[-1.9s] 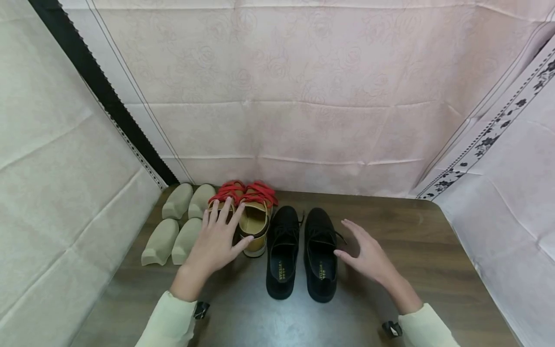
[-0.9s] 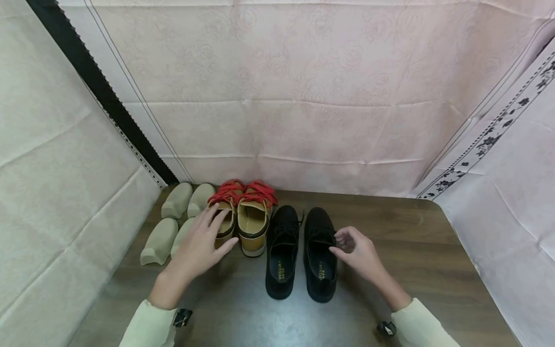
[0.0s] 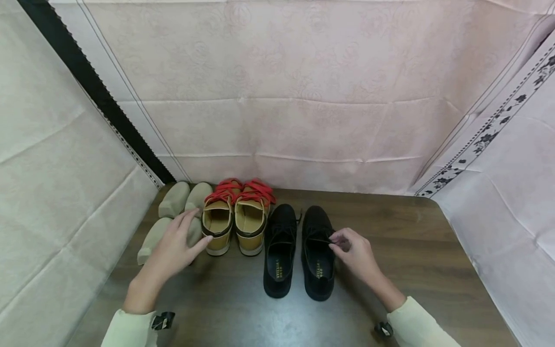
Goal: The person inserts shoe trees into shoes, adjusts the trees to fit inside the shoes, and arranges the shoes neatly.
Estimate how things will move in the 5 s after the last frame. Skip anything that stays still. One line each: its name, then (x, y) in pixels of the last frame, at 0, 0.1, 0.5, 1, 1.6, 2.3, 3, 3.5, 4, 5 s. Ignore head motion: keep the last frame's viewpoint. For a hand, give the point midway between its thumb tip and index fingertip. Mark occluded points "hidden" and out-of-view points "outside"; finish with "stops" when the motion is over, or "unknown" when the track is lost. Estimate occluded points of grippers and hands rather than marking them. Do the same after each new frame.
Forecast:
beige shoe tree: (193, 232) (193, 232) (193, 232) (193, 232) (193, 232) (189, 237) (190, 235) (188, 233) (182, 227) (188, 213)
left hand: (203, 223) (201, 222) (194, 225) (186, 237) (182, 242) (181, 247) (180, 246) (174, 242) (166, 235) (168, 220)

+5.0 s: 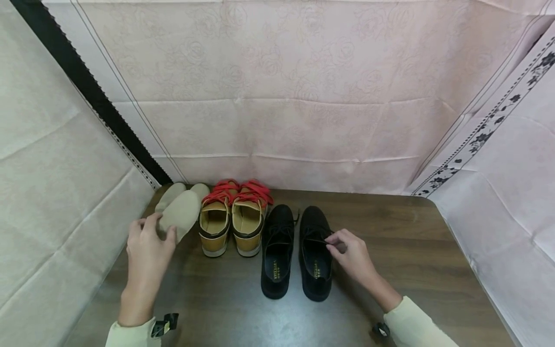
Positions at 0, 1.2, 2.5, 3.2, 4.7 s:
beige shoe tree: (180, 214) (211, 214) (251, 217) (274, 230) (298, 257)
left hand: (164, 221) (196, 219) (237, 222) (260, 231) (289, 251)

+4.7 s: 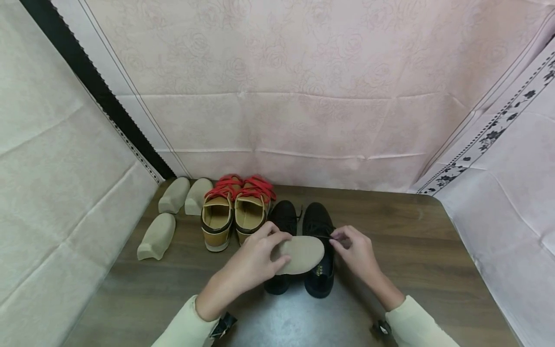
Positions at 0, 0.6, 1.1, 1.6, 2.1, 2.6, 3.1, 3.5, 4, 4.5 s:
beige shoe tree: (300, 254) (307, 258) (315, 259) (319, 258) (320, 258) (320, 260) (319, 260) (319, 257) stops
left hand: (291, 248) (302, 252) (311, 251) (317, 251) (322, 250) (324, 256) (322, 254) (323, 249) stops

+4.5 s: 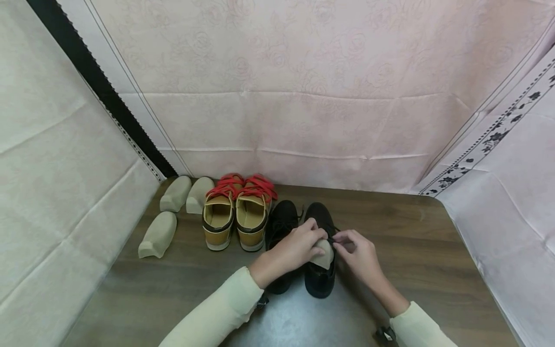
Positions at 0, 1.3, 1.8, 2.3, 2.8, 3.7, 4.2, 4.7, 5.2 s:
left hand: (325, 246) (324, 241) (322, 243) (323, 240) (322, 238) (322, 237) (318, 233) (309, 230) (302, 234)
right hand: (332, 242) (332, 242) (332, 242) (332, 242) (332, 243) (333, 243) (328, 258) (322, 277) (321, 282)

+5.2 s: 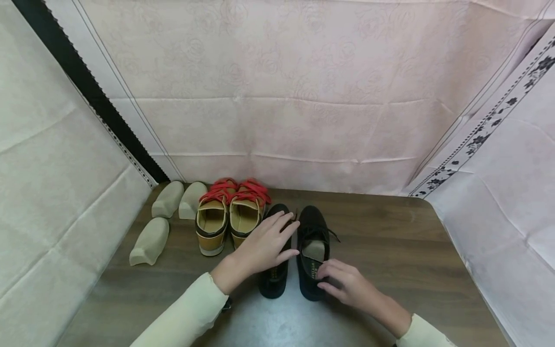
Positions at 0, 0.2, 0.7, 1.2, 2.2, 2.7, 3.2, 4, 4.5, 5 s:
beige shoe tree: (314, 250) (314, 250) (316, 251) (326, 251) (345, 247) (359, 244) (372, 240) (390, 233) (399, 230) (408, 226)
black lace-up shoe: (313, 252) (313, 252) (315, 252) (325, 253) (343, 249) (356, 245) (370, 242) (388, 235) (397, 233) (406, 230)
left hand: (296, 237) (294, 239) (289, 241) (292, 243) (310, 243) (316, 242) unknown
right hand: (316, 284) (316, 286) (318, 286) (330, 285) (352, 278) (366, 273) (378, 267) (395, 257) (405, 253) (415, 249)

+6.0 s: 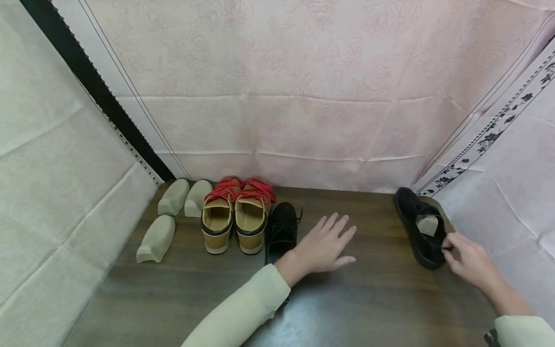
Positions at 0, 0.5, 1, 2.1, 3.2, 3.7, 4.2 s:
right hand: (443, 250) (428, 244) (400, 243) (328, 247) (293, 241) stops

